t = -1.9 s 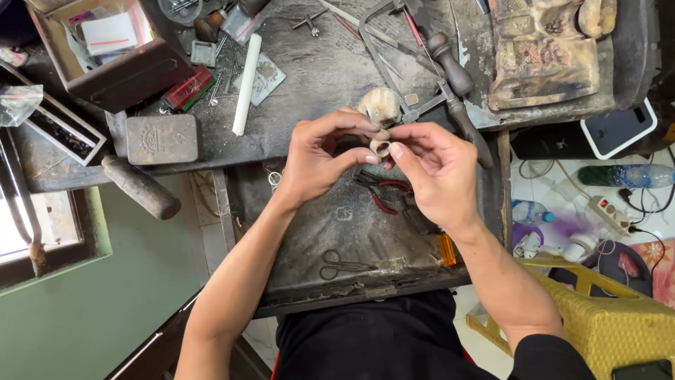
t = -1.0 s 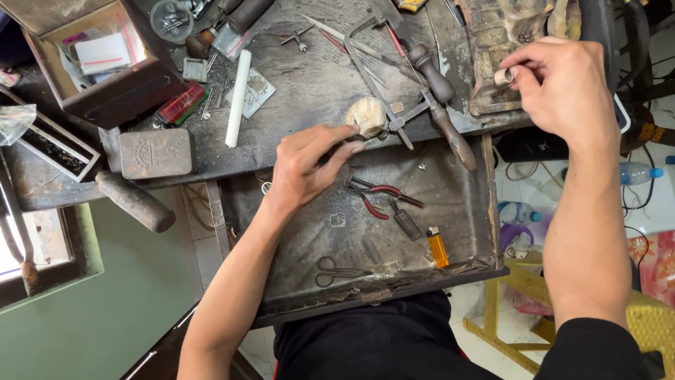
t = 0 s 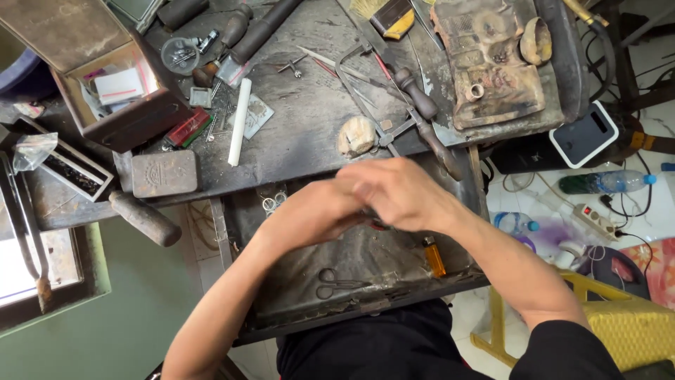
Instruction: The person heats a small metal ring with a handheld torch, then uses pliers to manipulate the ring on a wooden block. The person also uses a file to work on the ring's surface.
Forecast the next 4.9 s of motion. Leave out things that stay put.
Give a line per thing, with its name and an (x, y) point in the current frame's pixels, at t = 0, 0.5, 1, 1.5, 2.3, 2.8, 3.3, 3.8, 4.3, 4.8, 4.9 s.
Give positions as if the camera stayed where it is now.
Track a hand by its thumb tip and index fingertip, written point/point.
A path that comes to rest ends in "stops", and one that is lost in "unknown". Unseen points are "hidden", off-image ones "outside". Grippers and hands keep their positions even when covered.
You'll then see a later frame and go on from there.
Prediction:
handheld gas torch: (582, 13) (582, 13) outside outside outside (630, 142) (648, 180) (651, 148) (569, 83) (557, 79) (551, 76)
left hand: (370, 216)/(369, 206) (284, 164)/(343, 125) (372, 205)/(376, 182) (380, 212)/(387, 193) (538, 243)/(544, 192) (550, 214)/(550, 217) (545, 228)/(538, 231) (553, 206)/(558, 215) (568, 133)/(563, 155) (548, 127)/(550, 144) (544, 127)/(548, 139)
right hand: (357, 180)/(334, 173) (374, 216)/(352, 170) (564, 21)/(585, 1) (561, 9)/(587, 6) (628, 189)/(624, 183) (599, 156)/(584, 158) (520, 121)/(525, 122) (636, 99)/(613, 97) (530, 207)/(512, 217) (519, 196)/(507, 208) (522, 195)/(508, 203)

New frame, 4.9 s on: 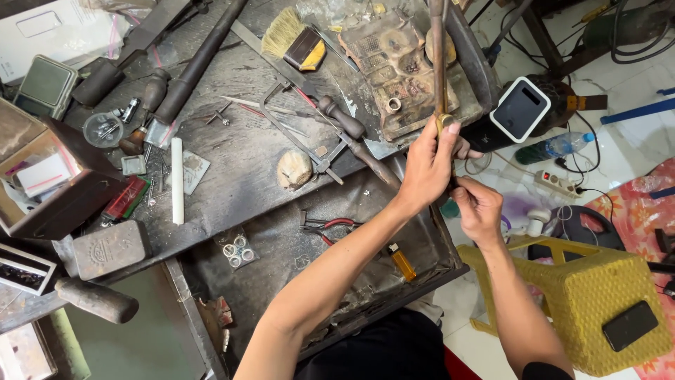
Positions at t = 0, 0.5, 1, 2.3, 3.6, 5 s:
handheld gas torch: (440, 82) (435, 82) (434, 82) (455, 77) (473, 124) (435, 174)
scorched soldering block: (395, 74) (395, 74) (395, 74) (395, 74) (391, 63) (381, 53)
left hand: (452, 125)/(460, 134) (450, 126)/(458, 136) (448, 125)/(459, 128) (455, 122)/(466, 133) (462, 183)/(473, 201) (449, 219)/(458, 235)
right hand: (461, 185)/(451, 194) (461, 186)/(451, 191) (463, 181)/(458, 178) (470, 176)/(469, 183) (405, 116)/(420, 114) (398, 256)/(409, 239)

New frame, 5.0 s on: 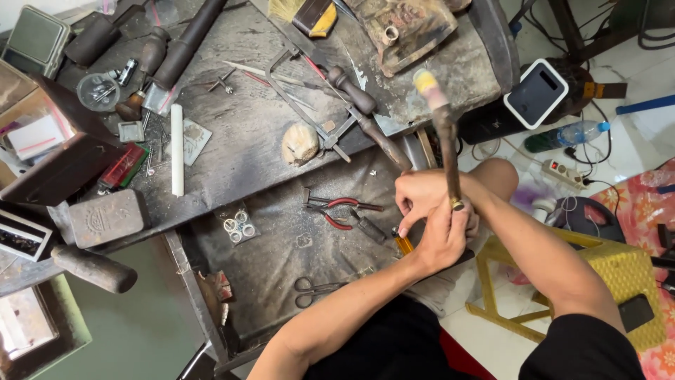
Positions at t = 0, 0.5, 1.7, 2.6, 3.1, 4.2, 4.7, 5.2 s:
handheld gas torch: (448, 153) (431, 162) (479, 135) (458, 130) (456, 131) (451, 111) (435, 104) (442, 102)
orange lighter: (404, 244) (401, 245) (457, 138) (436, 81) (431, 85) (413, 190) stops
left hand: (460, 201)/(468, 218) (457, 206)/(458, 222) (483, 206)/(472, 190) (470, 196)/(459, 184) (470, 197)/(458, 186) (476, 189)/(452, 162) (411, 234)/(435, 235) (365, 189)/(344, 195)
right hand: (403, 237)/(415, 221) (402, 249)/(413, 228) (452, 137)/(437, 134) (426, 76)/(429, 64) (414, 87)/(427, 70) (449, 175)/(454, 172) (448, 160)/(473, 139) (457, 155)/(461, 150)

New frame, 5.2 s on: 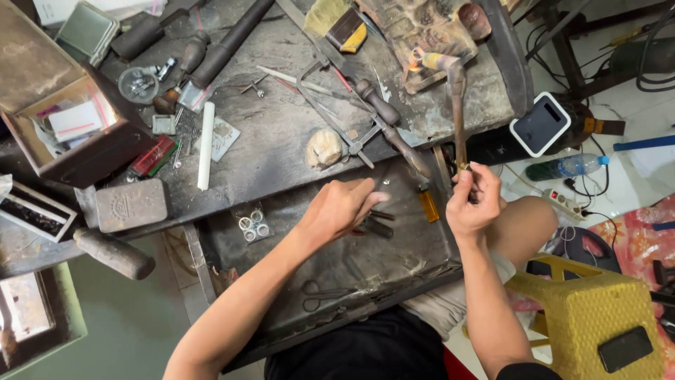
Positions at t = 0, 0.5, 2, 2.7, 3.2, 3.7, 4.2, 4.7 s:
left hand: (384, 195)/(362, 201) (384, 224)/(405, 202) (334, 140)/(324, 117) (334, 142)/(325, 128) stops

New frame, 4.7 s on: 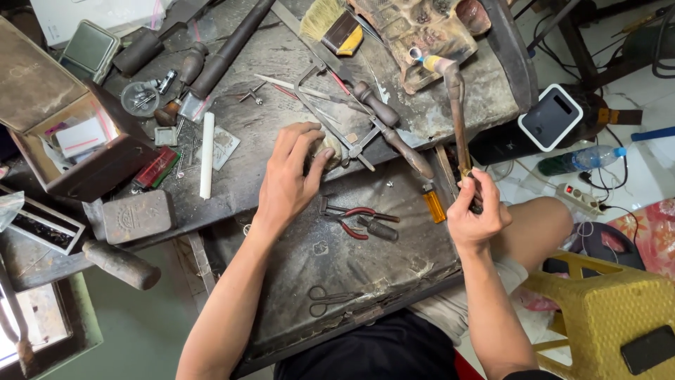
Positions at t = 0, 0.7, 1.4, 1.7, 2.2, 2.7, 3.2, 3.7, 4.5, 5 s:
metal tweezers: (366, 26) (366, 26) (366, 26) (366, 26) (360, 55) (343, 32) (316, 93) (294, 111) stops
left hand: (331, 150)/(323, 138) (369, 54)/(364, 22) (360, 50)/(363, 23) (356, 48)/(371, 21) (333, 41)/(362, 47) (324, 55)/(308, 67) (305, 122)/(296, 105) (342, 201)/(359, 191) (343, 215)/(356, 201) (340, 204)/(352, 199)

